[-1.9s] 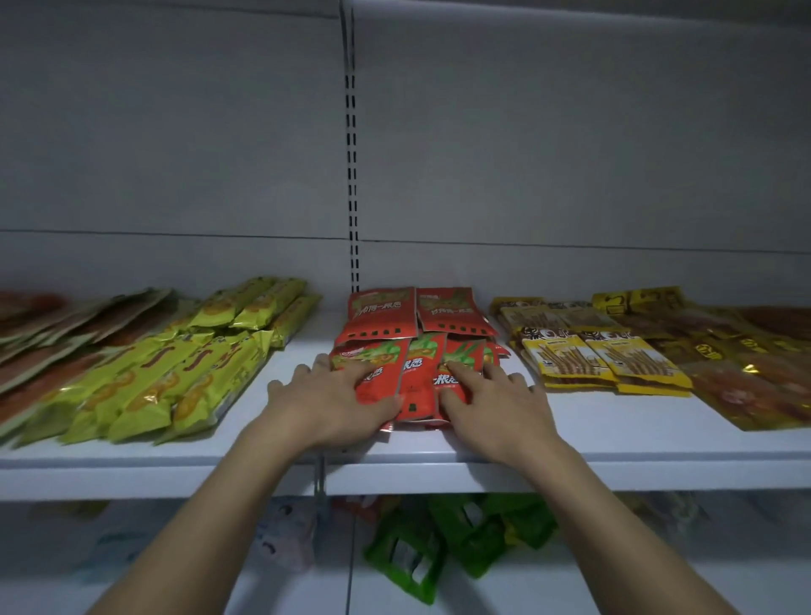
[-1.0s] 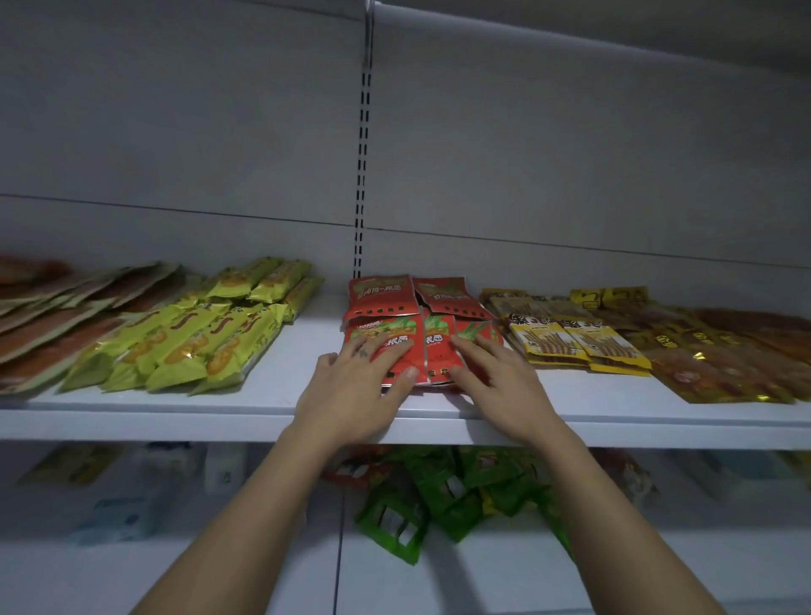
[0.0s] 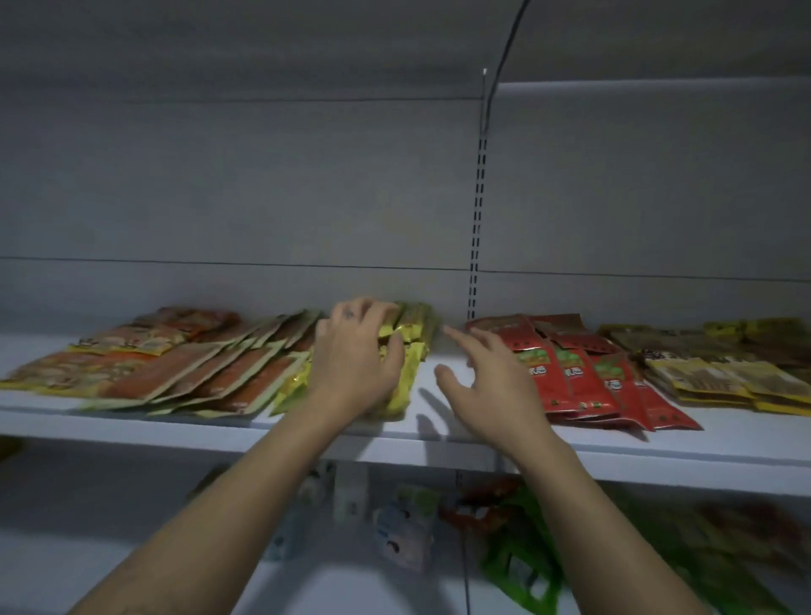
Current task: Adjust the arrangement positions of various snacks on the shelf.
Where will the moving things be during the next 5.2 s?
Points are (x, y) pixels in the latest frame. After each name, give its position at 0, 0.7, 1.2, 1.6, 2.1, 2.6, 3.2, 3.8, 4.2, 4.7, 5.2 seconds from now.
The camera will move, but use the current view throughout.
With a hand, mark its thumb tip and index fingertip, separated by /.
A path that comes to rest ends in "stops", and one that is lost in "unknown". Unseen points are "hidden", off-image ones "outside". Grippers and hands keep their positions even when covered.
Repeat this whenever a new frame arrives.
bunch of yellow snack packs: (393, 380) (375, 378) (390, 390) (390, 390) (390, 390) (397, 390) (402, 380) (396, 379) (416, 380) stops
stack of spicy stick packets: (203, 378) (203, 378) (203, 378) (203, 378) (203, 378) (203, 378) (203, 378) (203, 378) (203, 378) (238, 374) (258, 379)
left hand: (397, 333)/(390, 311) (381, 379)/(373, 351) (369, 308)/(351, 299) (381, 314)/(367, 322) (413, 314)/(401, 322) (385, 348)/(368, 334) (396, 404)/(382, 346) (360, 404)/(349, 349) (210, 366)/(210, 329) (193, 385)/(211, 356) (219, 392)/(238, 360)
right hand: (436, 365)/(443, 323) (384, 373)/(408, 364) (390, 307)/(409, 308) (400, 321)/(414, 334) (430, 329)/(443, 335) (410, 339)/(442, 336) (406, 372)/(425, 352) (404, 377)/(423, 342) (245, 365)/(257, 331) (223, 369)/(250, 365) (260, 374)/(275, 366)

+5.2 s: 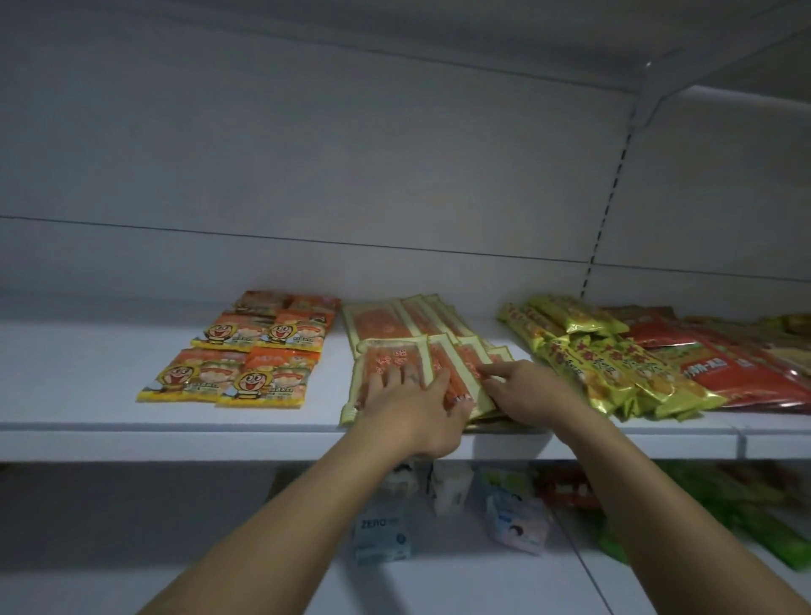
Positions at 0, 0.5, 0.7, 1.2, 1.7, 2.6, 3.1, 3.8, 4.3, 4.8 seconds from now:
stack of spicy stick packets: (437, 378) (471, 387) (456, 390) (456, 390) (456, 390) (456, 390) (468, 384) (447, 390) (472, 388) (472, 388)
stack of spicy stick packets: (403, 318) (403, 318) (403, 318) (432, 322) (460, 324) (446, 319) (442, 325) stops
orange cartoon snack packet: (193, 377) (193, 377) (193, 377) (193, 377) (193, 377) (193, 377) (193, 377) (193, 377) (182, 378) (212, 382)
left hand: (466, 398)/(444, 360) (481, 369)/(457, 338) (441, 325)/(418, 306) (432, 331)/(409, 320) (450, 328)/(434, 322) (436, 318)/(425, 306) (475, 387)/(453, 344) (436, 359)/(424, 329) (255, 354)/(244, 322) (245, 334)/(251, 310)
right hand: (482, 375)/(471, 364) (507, 359)/(498, 343) (480, 320)/(478, 306) (462, 317)/(468, 323) (494, 312)/(498, 312) (465, 318)/(466, 315) (503, 384)/(487, 364) (451, 339)/(446, 319) (286, 357)/(296, 328) (265, 348)/(281, 322)

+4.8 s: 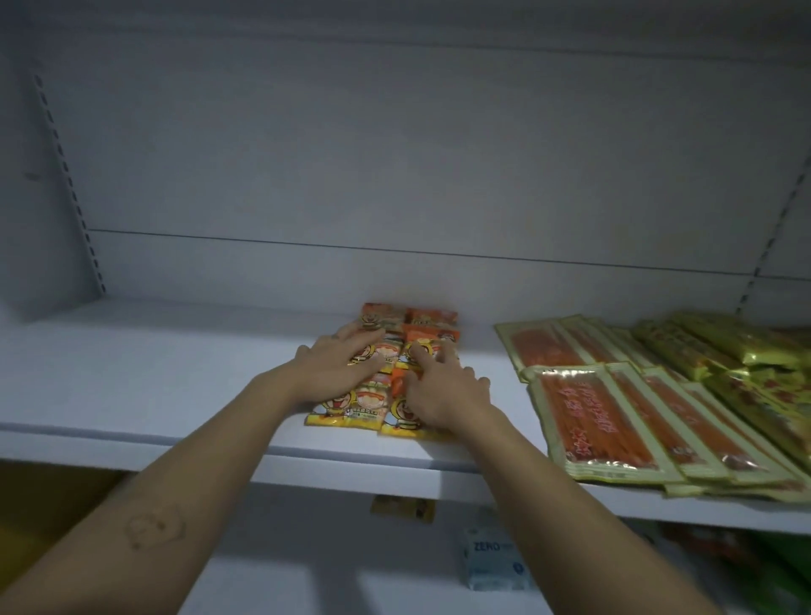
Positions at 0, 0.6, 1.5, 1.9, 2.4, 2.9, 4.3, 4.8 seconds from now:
orange cartoon snack packet: (351, 399) (380, 411) (444, 425) (436, 420) stops
orange cartoon snack packet: (412, 406) (443, 416) (518, 432) (514, 424) stops
orange cartoon snack packet: (376, 349) (389, 355) (443, 363) (437, 365) (437, 365) (437, 365) (442, 363) (443, 355)
orange cartoon snack packet: (428, 349) (444, 350) (494, 358) (500, 363) (500, 363) (500, 363) (493, 358) (489, 354)
orange cartoon snack packet: (384, 314) (384, 314) (384, 314) (385, 324) (400, 327) (426, 328) (432, 320) (432, 320)
orange cartoon snack packet: (432, 318) (432, 318) (432, 318) (432, 318) (466, 326) (487, 324) stops
left hand: (388, 356)/(384, 328) (406, 371)/(404, 341) (468, 370)/(457, 338) (388, 317)/(368, 296) (403, 315)/(388, 310) (430, 314)/(415, 320) (448, 366)/(444, 338) (451, 357)/(445, 328)
right hand: (408, 370)/(416, 342) (430, 378)/(432, 348) (482, 376)/(484, 347) (469, 310)/(480, 293) (451, 332)/(464, 324) (479, 311)/(495, 315) (489, 365)/(485, 344) (483, 355)/(484, 329)

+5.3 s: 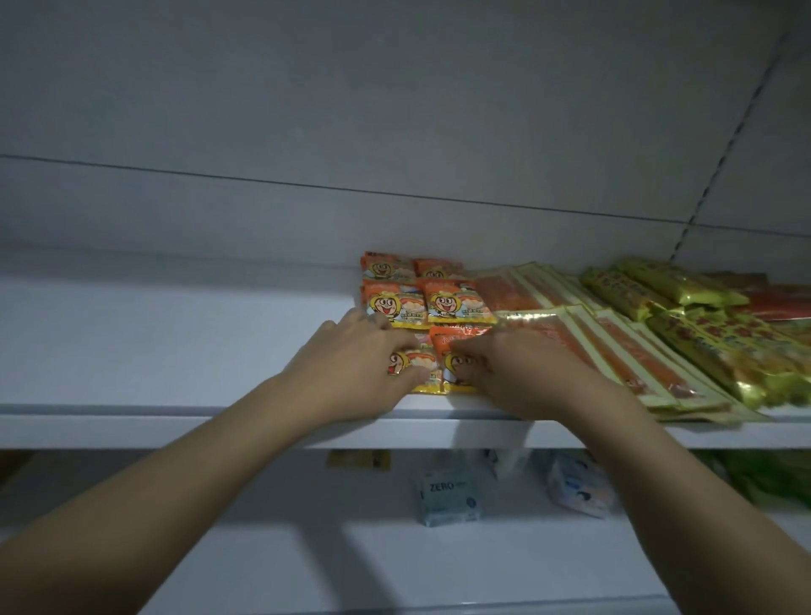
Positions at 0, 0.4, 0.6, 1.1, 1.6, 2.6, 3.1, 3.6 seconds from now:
orange cartoon snack packet: (466, 361) (464, 359) (462, 359) (476, 364) (476, 364) (476, 364) (470, 361) (489, 363)
left hand: (431, 364)/(420, 335) (417, 358)/(409, 326) (414, 353)/(386, 318) (399, 305)/(376, 273) (398, 307)/(381, 287) (434, 338)/(431, 292) (445, 390)/(438, 340) (463, 410)/(450, 346)
right hand: (451, 361)/(446, 337) (454, 363)/(446, 340) (457, 359)/(447, 332) (440, 300)/(440, 276) (436, 317)/(438, 296) (444, 314)/(447, 279) (477, 363)/(468, 352) (483, 406)/(471, 363)

